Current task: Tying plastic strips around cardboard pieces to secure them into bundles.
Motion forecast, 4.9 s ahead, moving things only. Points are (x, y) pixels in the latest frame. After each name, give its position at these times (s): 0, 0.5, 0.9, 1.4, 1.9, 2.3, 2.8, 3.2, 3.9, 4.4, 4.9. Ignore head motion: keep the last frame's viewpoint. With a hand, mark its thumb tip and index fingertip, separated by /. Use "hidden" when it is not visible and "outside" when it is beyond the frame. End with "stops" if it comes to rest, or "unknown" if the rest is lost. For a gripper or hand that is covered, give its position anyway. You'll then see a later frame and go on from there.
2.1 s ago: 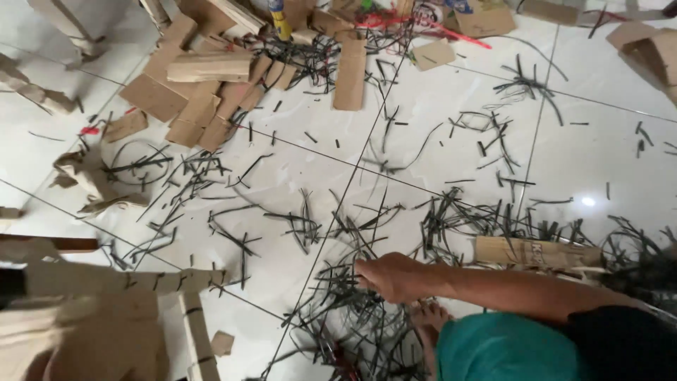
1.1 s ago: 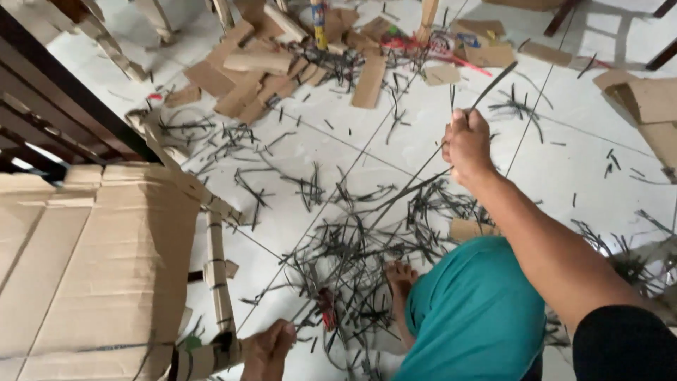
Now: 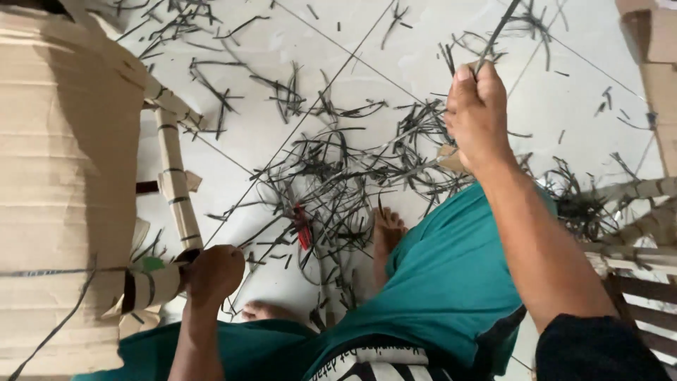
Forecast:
black plastic strips: (389, 148) (347, 165) (291, 230) (317, 168) (337, 186) (321, 156) (306, 176) (303, 179) (272, 173) (277, 161) (303, 127)
left hand: (234, 253)/(239, 274) (261, 258)/(241, 238) (288, 238)/(302, 249) (284, 237)/(301, 244) (288, 234)/(304, 244) (288, 225)/(291, 212) (275, 196)/(293, 213) (256, 198)/(265, 209) (276, 192)/(257, 163) (211, 188)/(229, 189) (202, 191)/(215, 195)
right hand: (462, 68)/(462, 86) (395, 87)/(396, 98) (297, 235)/(301, 244) (335, 139)/(321, 134) (360, 170)/(355, 167) (330, 138)/(337, 144) (327, 150)/(311, 145) (332, 158)/(315, 161) (293, 179)/(312, 183) (317, 146)/(315, 153) (343, 64)/(345, 67)

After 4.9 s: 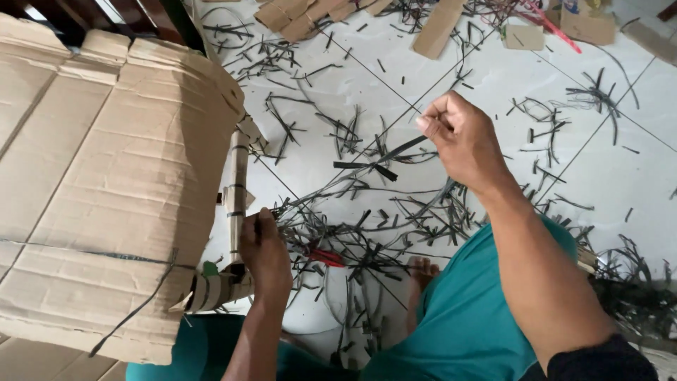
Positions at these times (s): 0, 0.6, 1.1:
black plastic strips: (370, 167) (461, 150) (498, 160)
left hand: (265, 211)/(275, 217) (270, 216)/(267, 247) (264, 226)/(259, 241)
right hand: (421, 118)/(421, 120) (596, 69)/(583, 81) outside/(663, 114)

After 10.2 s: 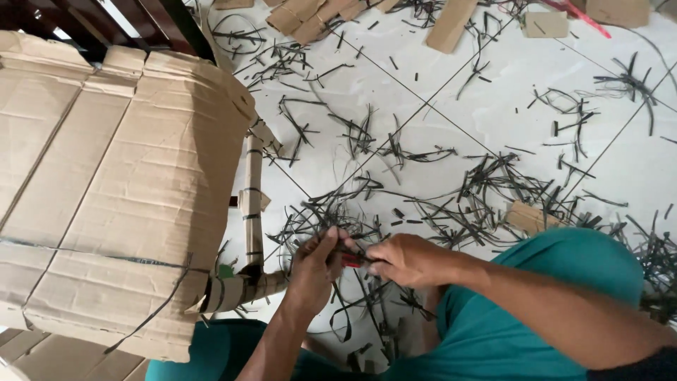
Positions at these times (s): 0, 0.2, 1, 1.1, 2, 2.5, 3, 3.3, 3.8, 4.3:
black plastic strips: (354, 252) (359, 228) (388, 223) (378, 227) (363, 219) (377, 190) (419, 156) (414, 178) (411, 188) (377, 210)
left hand: (332, 230)/(347, 236) (300, 220)/(321, 224) (380, 239)/(378, 236) (384, 242)/(377, 231) (360, 226)/(372, 235) (276, 221)/(287, 222) (317, 210)/(326, 219) (353, 219)/(335, 211) (395, 236)/(392, 245) (388, 239)/(392, 228)
right hand: (373, 271)/(383, 275) (395, 237)/(400, 244) (399, 221)/(404, 236) (394, 224)/(406, 240) (384, 216)/(384, 226) (434, 186)/(428, 184) (473, 157)/(460, 173) (433, 181)/(423, 193) (407, 184)/(402, 190) (400, 212)/(403, 217)

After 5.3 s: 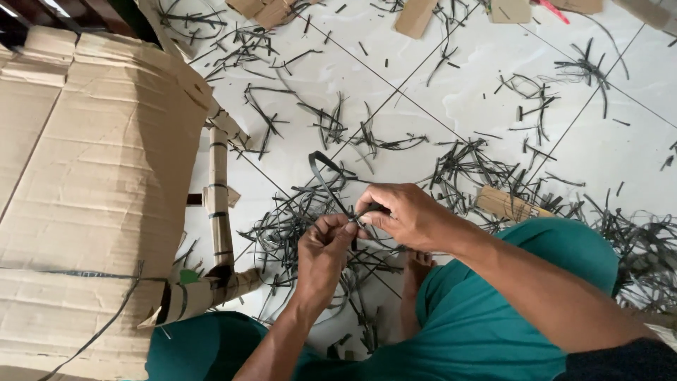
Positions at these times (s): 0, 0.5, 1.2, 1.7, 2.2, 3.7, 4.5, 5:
black plastic strips: (338, 201) (334, 208) (337, 199) (334, 204) (336, 201) (344, 221) stops
left hand: (350, 222)/(358, 224) (351, 226)/(356, 231) (344, 222)/(356, 225) (346, 226)/(350, 233) (346, 227)/(354, 226) (336, 216)/(341, 228) (336, 214)/(343, 215) (339, 219)/(345, 214)
right hand: (363, 216)/(367, 218) (357, 219)/(361, 222) (358, 216)/(361, 219) (357, 220)/(360, 220) (361, 216)/(362, 216) (349, 213)/(351, 217) stops

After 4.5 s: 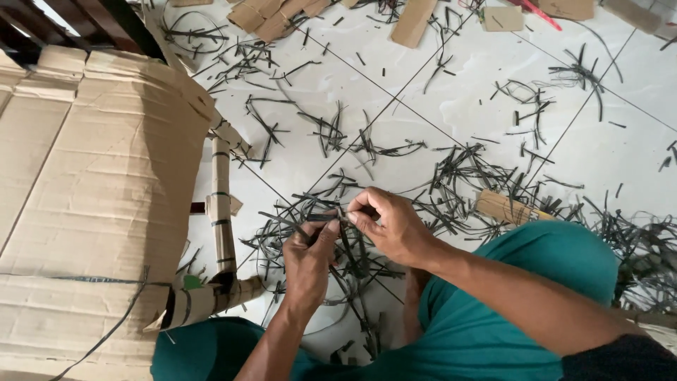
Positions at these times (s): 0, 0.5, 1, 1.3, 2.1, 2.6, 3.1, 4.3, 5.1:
left hand: (335, 218)/(341, 220) (338, 223)/(343, 219) (340, 227)/(343, 220) (333, 229)/(332, 216) (335, 229)/(339, 217) (333, 233)/(336, 225) (337, 225)/(342, 219) (334, 220)/(338, 211) (332, 231)/(335, 218)

